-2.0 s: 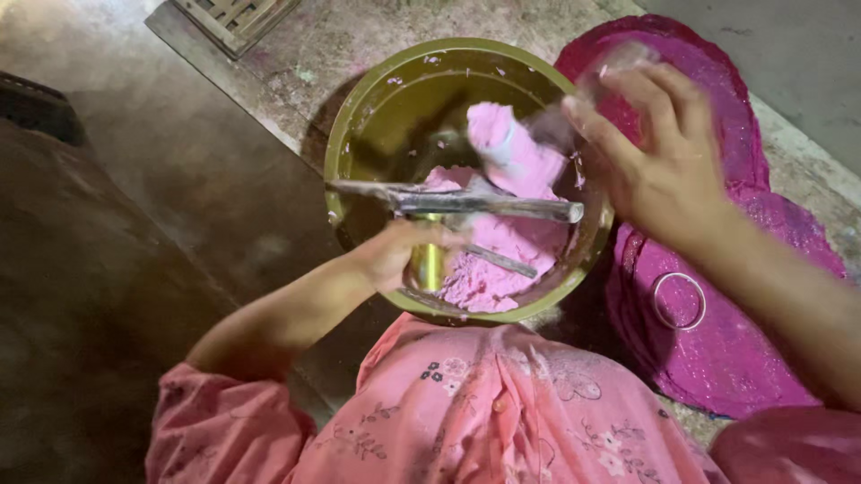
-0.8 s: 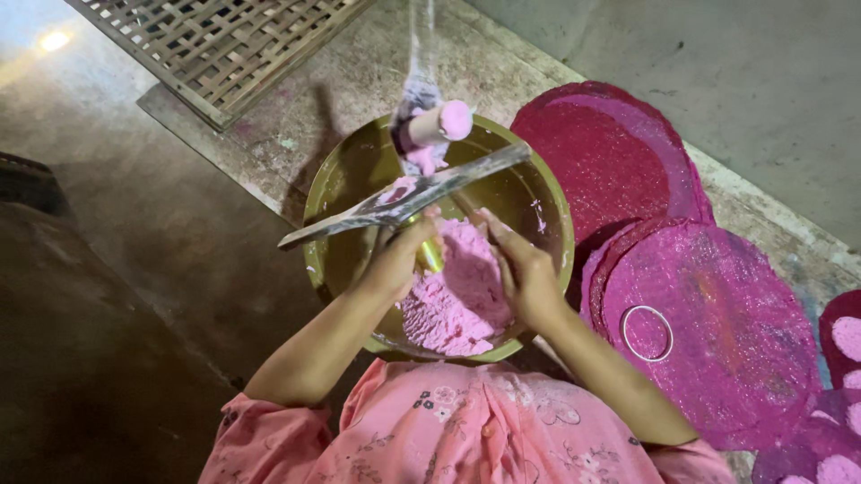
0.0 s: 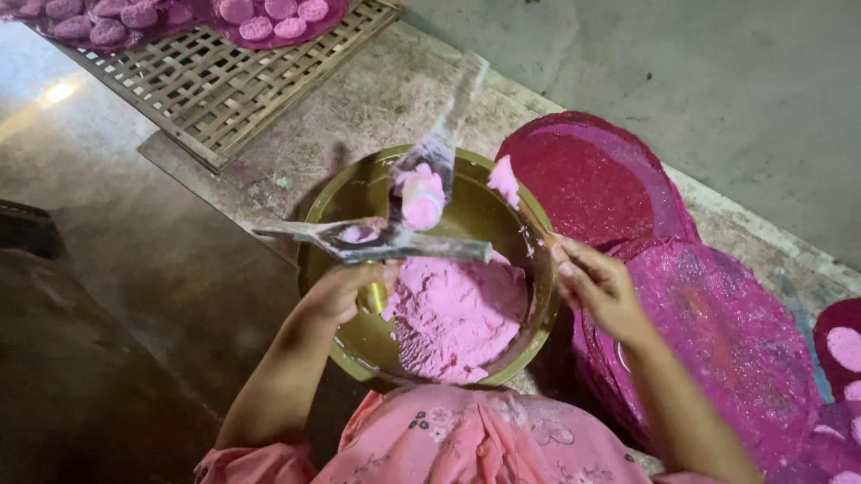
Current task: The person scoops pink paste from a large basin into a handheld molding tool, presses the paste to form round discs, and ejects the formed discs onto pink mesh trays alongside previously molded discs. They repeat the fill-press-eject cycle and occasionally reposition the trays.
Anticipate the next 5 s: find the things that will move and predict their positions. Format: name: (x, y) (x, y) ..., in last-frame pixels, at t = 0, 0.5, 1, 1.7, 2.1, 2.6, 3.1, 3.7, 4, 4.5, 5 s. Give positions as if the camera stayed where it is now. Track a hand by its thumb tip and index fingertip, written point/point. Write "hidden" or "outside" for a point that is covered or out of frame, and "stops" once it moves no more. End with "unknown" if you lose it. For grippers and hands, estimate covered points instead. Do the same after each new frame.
metal press body with brass nozzle: (366, 242) (384, 264) (382, 259) (332, 279) (327, 286) (339, 273) (420, 283) (403, 278) (400, 275) (394, 268) (416, 279)
press plunger with white piston: (425, 169) (455, 214) (436, 204) (339, 206) (332, 215) (351, 204) (474, 231) (472, 232) (462, 232) (444, 214) (469, 234)
flat metal knife: (530, 222) (501, 252) (510, 246) hidden hidden (482, 335) (484, 309) (486, 269) (480, 278) (477, 271) (565, 279)
left hand: (389, 271)/(399, 265) (404, 293)/(411, 283) (398, 287)/(408, 279) (362, 277)/(346, 261) (355, 278)/(323, 248) (366, 265)/(339, 234) (451, 291)/(450, 243) (443, 298)/(434, 256) (427, 289)/(428, 271) (419, 272)/(419, 245) (433, 278)/(438, 225)
right hand: (550, 267)/(538, 240) (543, 280)/(524, 259) (549, 278)/(537, 251) (437, 271)/(438, 269) (459, 320)/(455, 308) (501, 340)/(479, 330) (505, 281)/(498, 273) (526, 276)/(505, 259) (520, 290)/(506, 271) (547, 297)/(531, 281) (475, 293)/(465, 273)

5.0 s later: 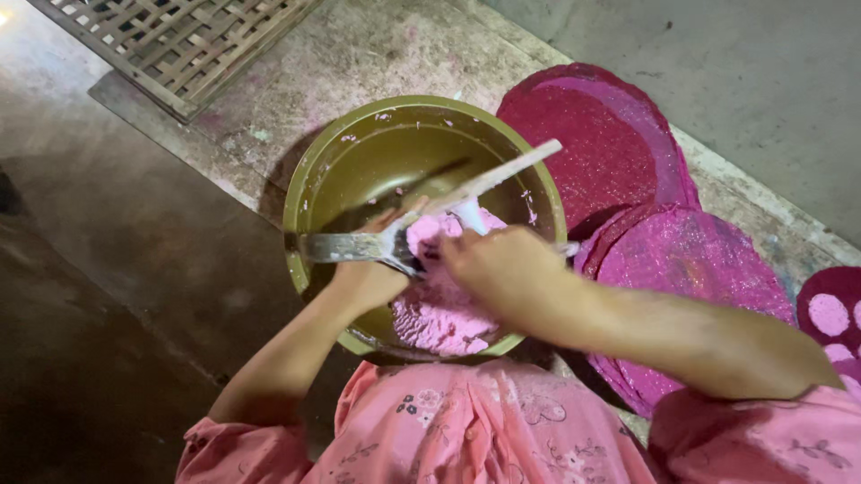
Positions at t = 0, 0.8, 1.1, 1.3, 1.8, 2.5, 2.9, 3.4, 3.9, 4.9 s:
metal press body with brass nozzle: (401, 247) (355, 235) (394, 236) (337, 208) (358, 206) (360, 207) (569, 335) (693, 391) (828, 379) (749, 368)
press plunger with white piston: (460, 199) (414, 149) (458, 162) (383, 136) (395, 114) (412, 131) (816, 357) (833, 433) outside (809, 354)
flat metal knife: (562, 250) (459, 191) (553, 247) (463, 210) (461, 226) (437, 304) stops
round magenta mesh tray stack: (686, 302) (686, 302) (686, 302) (686, 302) (686, 302) (686, 302) (686, 302) (686, 302) (686, 310) (750, 311)
left hand: (420, 247)/(426, 188) (386, 220)/(360, 156) (395, 225)/(410, 166) (387, 210)/(392, 193) (392, 208)/(373, 151) (402, 230)/(409, 215) (598, 364)/(605, 329) (723, 432)/(722, 398) (644, 275)/(609, 233) (717, 273)/(744, 253)
right hand: (465, 265)/(455, 243) (548, 224)/(544, 211) (456, 246)/(448, 227) (520, 246)/(510, 223) (474, 246)/(457, 216) (483, 277)/(466, 227) (821, 375)/(841, 283) (821, 475)/outside outside/(821, 430) (853, 396)/(794, 415)

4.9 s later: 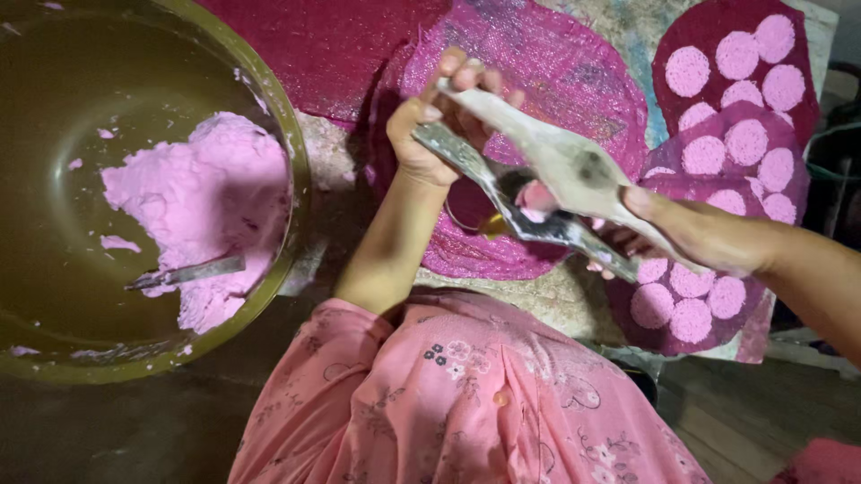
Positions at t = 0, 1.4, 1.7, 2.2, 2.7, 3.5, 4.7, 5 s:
metal press body with brass nozzle: (522, 210) (502, 190) (499, 181) (533, 137) (625, 144) (498, 162) (436, 128) (467, 120)
press plunger with white piston: (576, 169) (528, 157) (526, 153) (597, 146) (681, 156) (542, 134) (454, 98) (485, 88)
thin white ring: (471, 204) (471, 204) (471, 204) (471, 204) (473, 201) hidden (443, 141) (443, 141)
left hand: (434, 115)/(448, 74) (402, 62)/(426, 63) (399, 42)/(425, 49) (478, 198)/(464, 116) (474, 242)/(474, 136) (391, 50)/(460, 25) (295, 5)/(340, 34) (329, 14)/(374, 36)
right hand: (633, 195)/(608, 224) (566, 179)/(570, 231) (564, 178)/(565, 223) (635, 214)/(571, 189) (702, 217)/(634, 169) (577, 168)/(550, 195) (493, 116)/(511, 148) (520, 102)/(540, 129)

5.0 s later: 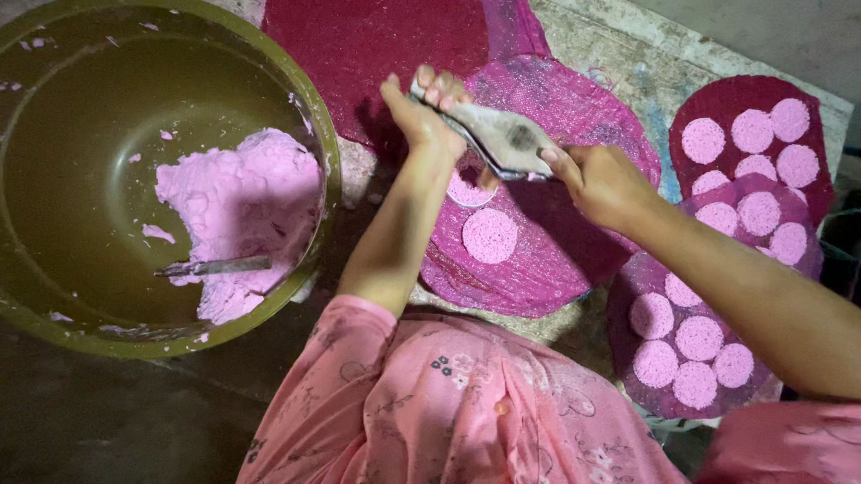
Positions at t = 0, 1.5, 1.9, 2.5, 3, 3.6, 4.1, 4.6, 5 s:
metal press body with brass nozzle: (494, 164) (618, 171) (618, 189) (362, 403) (106, 275) outside (10, 268) (71, 281) (111, 241)
press plunger with white piston: (514, 138) (647, 163) (654, 188) (396, 455) (193, 227) outside outside (68, 158) (130, 150)
flat metal knife: (215, 266) (215, 266) (215, 266) (215, 266) (200, 252) (181, 236) (219, 296) (210, 238) (74, 264)
thin white ring: (471, 180) (468, 173) (502, 114) (477, 120) stops
left hand: (385, 63)/(421, 85) (469, 211)/(466, 127) (541, 208)/(565, 129) (341, 390)/(380, 333) (85, 308)/(147, 276) (22, 252)/outside (57, 254)/(25, 247) (112, 270)/(22, 194) (132, 242)/(117, 203)
right hand: (544, 153)/(560, 179) (660, 212)/(602, 219) (642, 259)/(621, 250) (442, 464)/(468, 407) (253, 168)/(189, 161) (232, 226)/(230, 209) (269, 305)/(222, 291) (237, 239)/(246, 227) (161, 272)/(101, 240)

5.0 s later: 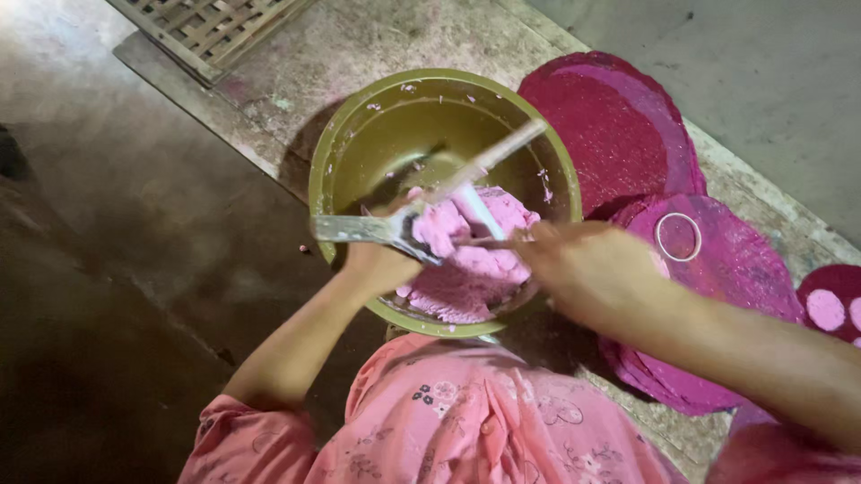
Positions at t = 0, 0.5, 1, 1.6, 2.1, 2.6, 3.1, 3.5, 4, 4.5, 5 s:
metal press body with brass nozzle: (410, 233) (400, 215) (423, 228) (392, 212) (366, 163) (299, 123) (446, 251) (474, 324) (611, 298) (716, 346) (700, 340)
press plunger with white piston: (464, 177) (447, 154) (479, 175) (435, 150) (373, 90) (312, 58) (592, 216) (525, 374) (683, 334) (777, 403) (757, 391)
flat metal knife: (495, 243) (488, 224) (462, 223) (478, 223) (433, 222) (411, 239) (406, 249) (400, 260) stops
round magenta mesh tray stack: (700, 302) (700, 302) (700, 302) (700, 302) (700, 302) (700, 302) (700, 302) (700, 302) (605, 282) (592, 285) (612, 298)
left hand: (430, 239)/(425, 208) (421, 220)/(409, 181) (451, 241)/(445, 177) (420, 215)/(410, 183) (386, 179)/(353, 109) (339, 134)/(332, 125) (468, 289)/(485, 262) (483, 352)/(505, 330) (592, 312)/(630, 289) (540, 217)/(532, 203) (545, 323)/(561, 256)
right hand: (550, 268)/(511, 233) (529, 264)/(503, 224) (495, 250)/(484, 222) (527, 256)/(505, 239) (478, 245)/(459, 211) (473, 275)/(448, 245) (604, 220)/(608, 139) (522, 374)/(532, 354) (656, 428)/(620, 353) (694, 445)/(688, 380) (688, 439)/(665, 381)

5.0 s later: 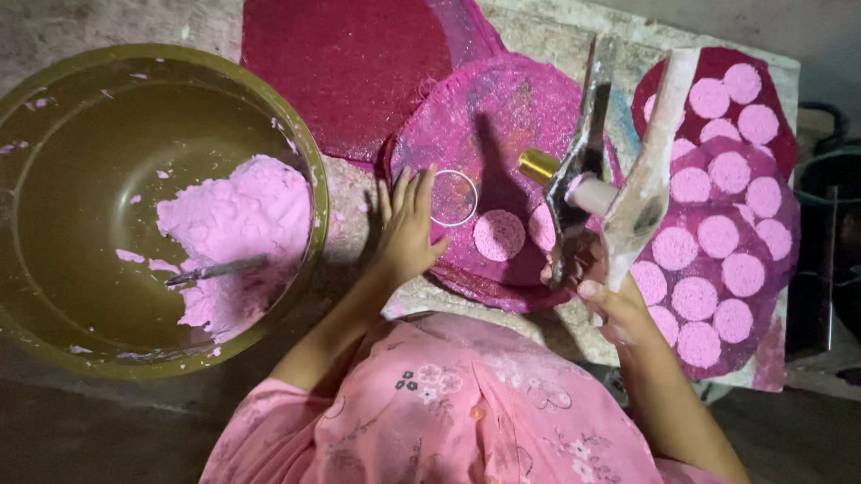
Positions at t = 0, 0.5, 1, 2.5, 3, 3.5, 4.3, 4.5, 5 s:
metal press body with brass nozzle: (573, 188) (493, 237) (474, 208) (485, 189) (517, 150) (573, 149) (461, 141) (464, 153) (454, 137)
press plunger with white piston: (636, 212) (556, 215) (511, 175) (510, 162) (571, 153) (622, 152) (484, 112) (483, 125) (473, 110)
thin white ring: (451, 198) (451, 198) (451, 198) (451, 198) (451, 198) (468, 156) (459, 156) stops
round magenta mesh tray stack: (500, 181) (521, 174) stops
left hand: (450, 237)/(428, 167) (404, 127)/(479, 112) (380, 114)/(395, 108) (398, 80)/(413, 87) (460, 194)/(449, 149) (464, 203)/(452, 122) (332, 39)/(383, 61) (341, 58)/(388, 78) (334, 21)/(382, 54)
right hand: (586, 289)/(565, 240) (595, 283)/(533, 279) (562, 202)/(550, 252) (536, 190)/(546, 226) (603, 204)/(556, 190) (643, 204)/(584, 182) (519, 131)/(532, 170) (516, 140)/(530, 179) (503, 131)/(505, 146)

